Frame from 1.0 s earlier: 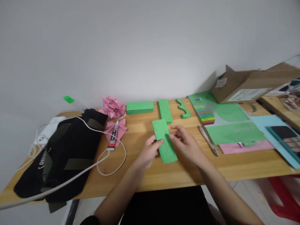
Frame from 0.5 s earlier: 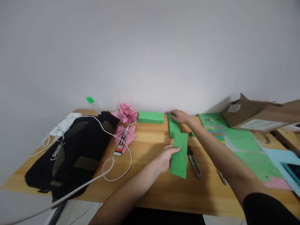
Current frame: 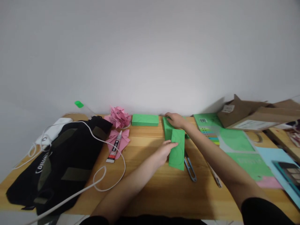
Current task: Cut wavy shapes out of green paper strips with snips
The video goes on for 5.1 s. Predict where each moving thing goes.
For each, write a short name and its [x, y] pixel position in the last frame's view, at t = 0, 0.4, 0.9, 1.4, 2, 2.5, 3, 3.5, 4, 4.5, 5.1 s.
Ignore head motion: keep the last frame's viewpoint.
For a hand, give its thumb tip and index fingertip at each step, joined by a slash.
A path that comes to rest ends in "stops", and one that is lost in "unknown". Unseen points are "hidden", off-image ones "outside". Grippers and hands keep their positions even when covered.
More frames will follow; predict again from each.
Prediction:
green paper strip with wavy outline: [177, 149] [173, 144] [170, 144] [175, 155] [195, 168] [189, 166] [180, 162] [175, 164] [162, 155] [166, 144] [155, 118]
plain green paper strip: [169, 126] [170, 123] [163, 133] hidden hidden hidden hidden hidden hidden hidden hidden
left hand: [175, 137]/[176, 138] [171, 133]/[168, 134] [175, 153]/[171, 164] [154, 154]/[156, 164] [172, 173]/[168, 191] [164, 167]/[160, 185] [156, 162]/[151, 181] [162, 163]/[163, 186] [171, 160]/[170, 177] [178, 151]/[178, 173] [166, 121]/[167, 138]
right hand: [163, 120]/[162, 116] [177, 113]/[172, 120] [187, 159]/[188, 163] [193, 166]/[193, 173] [168, 171]/[171, 189] [194, 164]/[191, 177] [202, 166]/[201, 180] [196, 170]/[196, 182] [187, 166]/[187, 175] [188, 157]/[188, 166] [190, 169]/[188, 166]

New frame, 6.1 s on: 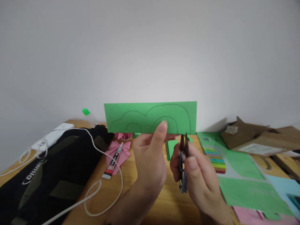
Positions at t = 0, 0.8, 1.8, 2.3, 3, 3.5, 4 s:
green paper strip with wavy outline: [151, 117] [161, 122] [158, 123] [168, 120] [181, 128] [171, 129] [164, 130]
blue-handled snips: [183, 162] [200, 160] [198, 158] [225, 149] [240, 151] [234, 153] [236, 153]
left hand: [167, 118]/[170, 135] [179, 123]/[182, 135] [177, 127]/[180, 131] [180, 125]/[182, 141] [183, 125]/[187, 151] [193, 131]/[192, 151] [193, 132]/[187, 155]
right hand: [183, 154]/[175, 166] [206, 148]/[187, 159] [203, 147]/[190, 164] [234, 135]/[210, 138] [205, 139]/[211, 160] [198, 142]/[204, 162] [206, 141]/[207, 152]

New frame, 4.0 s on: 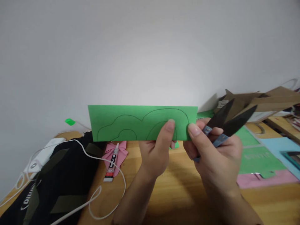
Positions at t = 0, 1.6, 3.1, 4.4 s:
green paper strip with wavy outline: [143, 123] hidden [127, 133] [125, 136]
blue-handled snips: [220, 130] [180, 140] [181, 139] [180, 135]
right hand: [189, 124]/[192, 136] [180, 127]/[173, 150] [179, 124]/[171, 146] [180, 126]/[179, 150]

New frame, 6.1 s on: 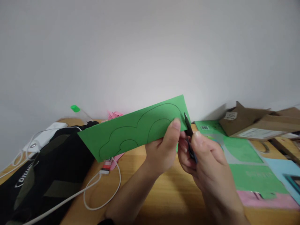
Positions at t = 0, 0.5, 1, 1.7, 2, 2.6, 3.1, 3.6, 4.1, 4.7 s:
green paper strip with wavy outline: [137, 128] [139, 125] [140, 126] [140, 126] [141, 124] [145, 122] [146, 123] [146, 123] [150, 122] [150, 122]
blue-handled snips: [190, 137] [190, 138] [192, 137] [193, 137] [192, 137] [195, 135] [195, 134] [195, 135] [199, 134] [198, 134]
left hand: [178, 118]/[183, 137] [182, 115]/[183, 139] [182, 119]/[182, 137] [182, 119]/[184, 141] [183, 119]/[182, 141] [186, 120]/[185, 145] [185, 121]/[183, 146] [185, 121]/[183, 146] [191, 122]/[183, 149] [191, 122]/[184, 149]
right hand: [194, 132]/[186, 157] [191, 129]/[181, 151] [194, 128]/[183, 153] [195, 130]/[194, 158] [194, 129]/[187, 155] [195, 129]/[187, 152] [197, 129]/[189, 154] [196, 128]/[189, 153] [201, 125]/[188, 150] [201, 127]/[191, 153]

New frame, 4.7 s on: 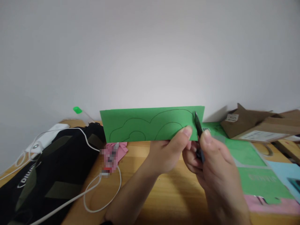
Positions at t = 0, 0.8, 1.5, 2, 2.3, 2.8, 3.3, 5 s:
green paper strip with wavy outline: [152, 124] [153, 123] [154, 122] [159, 122] [159, 122] [159, 121] [150, 114] [167, 112]
blue-handled snips: [200, 136] [202, 138] [202, 137] [207, 135] [207, 135] [207, 136] [244, 146] [226, 136]
left hand: [192, 125]/[185, 151] [194, 127]/[183, 153] [194, 127]/[182, 153] [199, 132]/[189, 153] [200, 134]/[189, 153] [200, 135]/[189, 154] [180, 126]/[173, 145] unknown
right hand: [202, 130]/[192, 156] [203, 132]/[200, 162] [204, 131]/[203, 161] [211, 129]/[209, 159] [210, 130]/[210, 160] [213, 130]/[214, 163] [250, 129]/[226, 159] [196, 143]/[205, 149]

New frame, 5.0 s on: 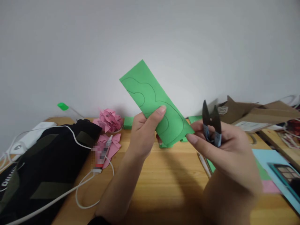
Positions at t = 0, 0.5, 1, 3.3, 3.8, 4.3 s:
green paper strip with wavy outline: [156, 104] [152, 101] [129, 101] hidden [135, 103] [133, 97]
blue-handled snips: [212, 127] [211, 126] [177, 139] [186, 128] [186, 129] [188, 133]
right hand: [184, 135]/[192, 140] [183, 128]/[188, 132] [180, 134]/[172, 157] [187, 121]/[186, 150] [186, 123]/[191, 155] [189, 126]/[196, 159]

